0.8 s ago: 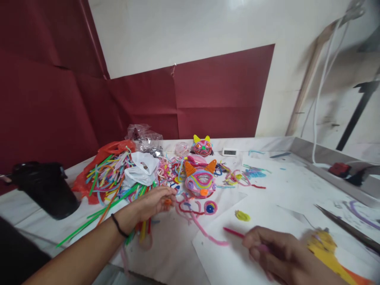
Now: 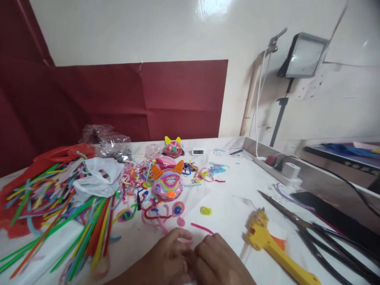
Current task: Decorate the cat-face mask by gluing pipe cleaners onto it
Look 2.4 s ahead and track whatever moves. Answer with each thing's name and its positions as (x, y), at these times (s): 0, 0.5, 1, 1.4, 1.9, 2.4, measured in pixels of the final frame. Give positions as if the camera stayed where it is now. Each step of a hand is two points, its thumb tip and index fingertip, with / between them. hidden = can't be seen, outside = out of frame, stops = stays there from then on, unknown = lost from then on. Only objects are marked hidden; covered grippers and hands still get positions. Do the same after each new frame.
cat-face mask with orange ears: (168, 184) (167, 185) (166, 186) (168, 187) (165, 186) (147, 166)
orange pipe cleaner coil: (198, 231) (220, 217) (215, 214) stops
left hand: (192, 268)/(191, 243) (155, 196)/(147, 187) (164, 193)/(151, 179) (165, 198)/(153, 183) (163, 196)/(151, 178) (152, 175)/(138, 162)
right hand: (195, 255)/(193, 265) (224, 211)/(218, 216) (186, 196)/(186, 188) (174, 192)/(175, 191) (180, 192)/(176, 185) (163, 174)/(160, 167)

